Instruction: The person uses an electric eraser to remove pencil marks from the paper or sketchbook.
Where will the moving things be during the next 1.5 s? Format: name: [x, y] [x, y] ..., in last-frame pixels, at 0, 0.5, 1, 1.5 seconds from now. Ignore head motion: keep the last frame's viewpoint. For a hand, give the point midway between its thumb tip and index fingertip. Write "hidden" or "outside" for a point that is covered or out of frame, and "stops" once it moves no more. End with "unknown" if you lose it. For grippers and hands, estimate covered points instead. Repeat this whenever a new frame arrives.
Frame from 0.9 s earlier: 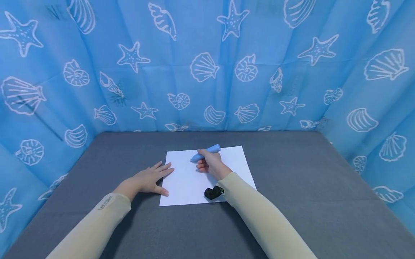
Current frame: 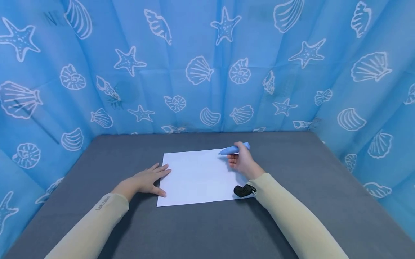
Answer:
blue electric eraser: [234, 150] [250, 156] [253, 158] [252, 167]
right hand: [236, 147] [252, 153] [260, 157] [257, 171]

